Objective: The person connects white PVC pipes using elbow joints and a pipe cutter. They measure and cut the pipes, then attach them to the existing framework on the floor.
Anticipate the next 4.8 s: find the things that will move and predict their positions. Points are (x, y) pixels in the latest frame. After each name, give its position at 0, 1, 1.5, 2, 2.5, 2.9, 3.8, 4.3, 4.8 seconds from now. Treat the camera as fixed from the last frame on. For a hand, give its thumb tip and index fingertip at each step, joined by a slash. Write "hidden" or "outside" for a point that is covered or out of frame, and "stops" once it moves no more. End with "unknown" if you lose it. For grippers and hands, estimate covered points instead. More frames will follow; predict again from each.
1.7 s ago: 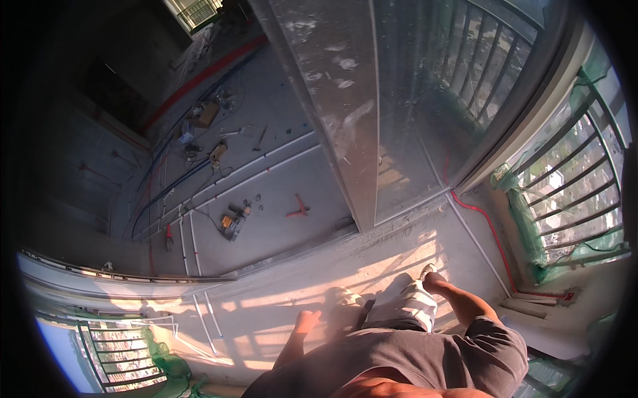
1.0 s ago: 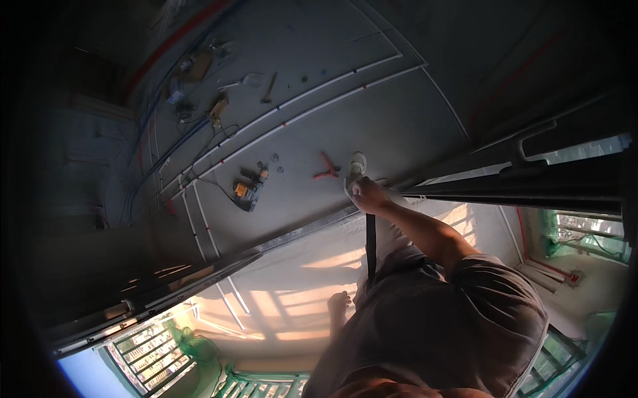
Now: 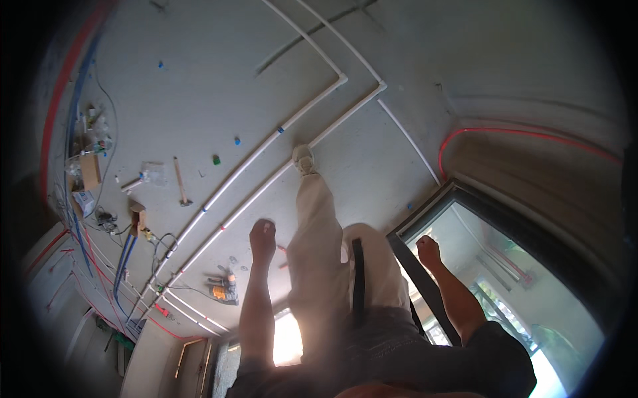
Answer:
loose white PVC pipe: (411, 140) (411, 140) (399, 131) (410, 135) (409, 150) (393, 134) (401, 140) (380, 123) (381, 96)
left hand: (273, 227)/(274, 227) (376, 144)/(374, 146) (387, 118)/(384, 118) (398, 116)/(396, 116) (399, 122)/(398, 124) (382, 113)/(383, 118) (357, 138)/(358, 142) (359, 145)/(358, 149) (360, 156)/(358, 159)
right hand: (419, 242)/(417, 241) (385, 139)/(393, 123) (391, 135)/(399, 119) (399, 142)/(407, 130) (397, 141)/(406, 131) (394, 135)/(395, 131) (388, 134)/(401, 121) (374, 120)/(378, 118) (375, 92)/(379, 88)

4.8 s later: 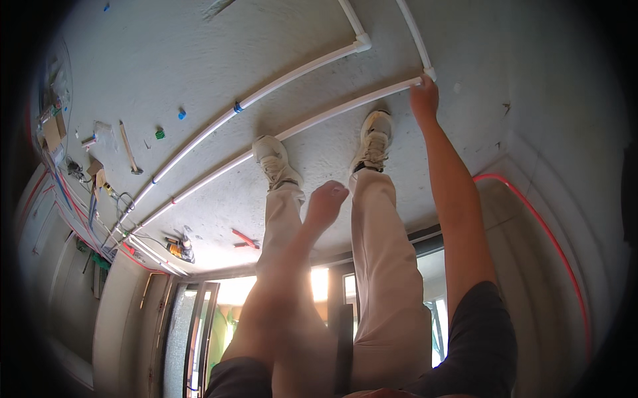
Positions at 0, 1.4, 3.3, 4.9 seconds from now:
loose white PVC pipe: (420, 86) (404, 129) (426, 147) (432, 165)
left hand: (344, 191)/(341, 190) (283, 251)/(279, 245) (300, 313)/(297, 297) (221, 339)/(224, 340)
right hand: (412, 82)/(420, 75) (398, 145)/(416, 129) (404, 136)/(414, 120) (375, 313)/(377, 300)

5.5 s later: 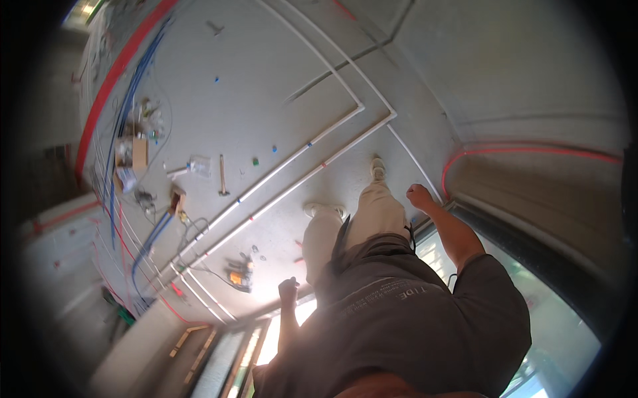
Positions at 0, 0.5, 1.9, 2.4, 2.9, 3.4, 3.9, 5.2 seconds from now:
left hand: (293, 277)/(296, 283) (287, 291)/(289, 289) (171, 197)/(172, 196) (134, 186)/(134, 188) (124, 176)/(125, 178) (128, 142)/(129, 142) stops
right hand: (408, 193)/(409, 195) (354, 172)/(350, 169) (159, 93)/(164, 92) (154, 84)/(155, 85) (128, 89)/(130, 89) (133, 130)/(136, 130) (129, 151)/(130, 151) (135, 139)/(135, 140)

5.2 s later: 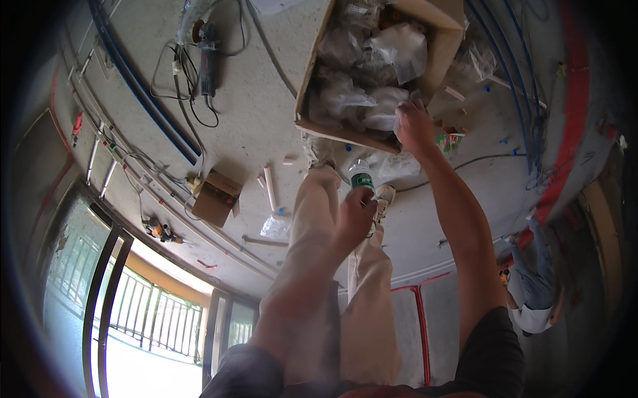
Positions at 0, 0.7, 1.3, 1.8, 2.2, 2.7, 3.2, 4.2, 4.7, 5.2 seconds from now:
printed plastic bag of fittings: (341, 98) (328, 115) (341, 152) (344, 117) (346, 114) (348, 114) (346, 113) (334, 104) stops
clear labelled bag of white fittings: (339, 47) (339, 47) (339, 47) (348, 51) (354, 54) (367, 69) (365, 64) (413, 97) (379, 138) (382, 85)
left hand: (373, 198)/(370, 193) (316, 135)/(316, 133) (315, 182)/(313, 172) (347, 148)/(346, 134) (358, 155)/(350, 139) (362, 161)/(351, 134) (371, 160)/(357, 131) (352, 132)/(351, 124) (372, 157)/(365, 127) (355, 138)/(338, 126)
right hand: (398, 117)/(398, 112) (388, 128)/(385, 120) (349, 127)/(349, 123) (336, 64)/(343, 40) (358, 74)/(355, 66) (382, 98)/(379, 87) (364, 86)/(360, 80) (453, 107)/(437, 84) (416, 144)/(404, 115) (388, 83)/(403, 79)

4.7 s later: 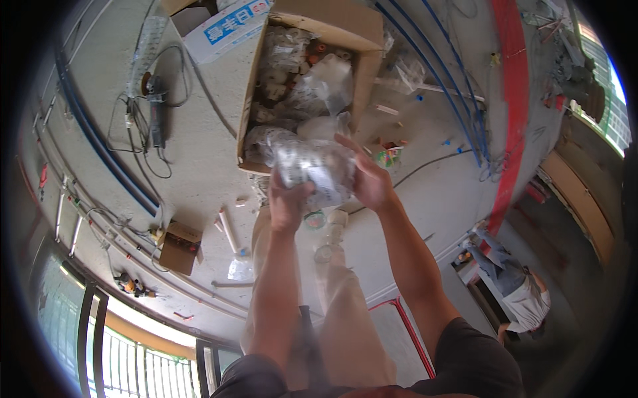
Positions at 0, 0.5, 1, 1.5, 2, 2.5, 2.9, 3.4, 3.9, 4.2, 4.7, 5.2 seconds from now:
clear labelled bag of white fittings: (314, 167) (312, 118) (268, 91) (268, 91) (268, 91) (268, 91) (268, 91) (268, 91) (268, 91) hidden hidden hidden
thin plastic bag with a few fittings: (285, 48) (285, 48) (285, 48) (285, 48) (298, 48) (313, 65) (326, 132) (313, 148) (318, 148) (287, 107) (284, 81) (306, 69)
left hand: (310, 186)/(300, 160) (294, 171)/(278, 163) (253, 138)/(236, 128) (253, 131)/(246, 120) (254, 130)/(249, 121) (252, 128)/(239, 112) (314, 150)/(315, 145) (297, 162)/(293, 142) (306, 167)/(296, 163) (280, 142)/(275, 142) (280, 126)/(274, 124) (307, 84)/(305, 75)
right hand: (347, 166)/(334, 142) (316, 115)/(330, 108) (366, 68)/(386, 49) (274, 69)/(264, 56) (291, 58)/(295, 47) (353, 69)/(359, 76) (366, 130)/(371, 127) (347, 140)/(338, 139) (345, 125)/(338, 125) (324, 89)/(318, 77) (344, 54)/(333, 46) (307, 87)/(305, 66)

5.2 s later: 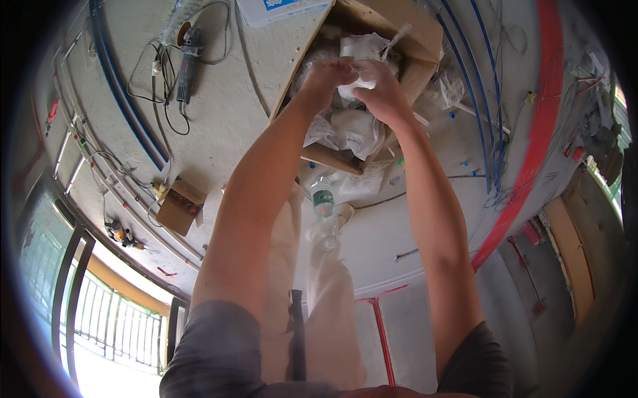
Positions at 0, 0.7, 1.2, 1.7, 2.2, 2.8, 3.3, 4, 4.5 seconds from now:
thin plastic bag with a few fittings: (361, 62) (348, 63) (358, 61) (352, 61) (352, 61) hidden hidden hidden hidden
white PVC pipe fitting: hidden hidden hidden (381, 115) (290, 306) (223, 317) (180, 291) (173, 273) (173, 273)
white PVC elbow fitting: hidden hidden hidden (406, 118) (319, 294) (232, 310) (183, 286) (187, 296) (198, 346)
left hand: (355, 76)/(355, 66) (337, 97)/(337, 90) (238, 213)/(236, 208) (277, 320)/(276, 319) (344, 331)/(345, 328) (333, 331)/(334, 331) (304, 338)/(306, 337) (237, 345)/(239, 343) (197, 343)/(199, 340)
right hand: (358, 80)/(361, 58) (346, 80)/(349, 79) (353, 77)/(357, 76) (407, 107)/(396, 95) (293, 283)/(298, 284) (223, 308)/(226, 303) (179, 287)/(182, 283) (184, 295)/(187, 294) (192, 347)/(191, 342)

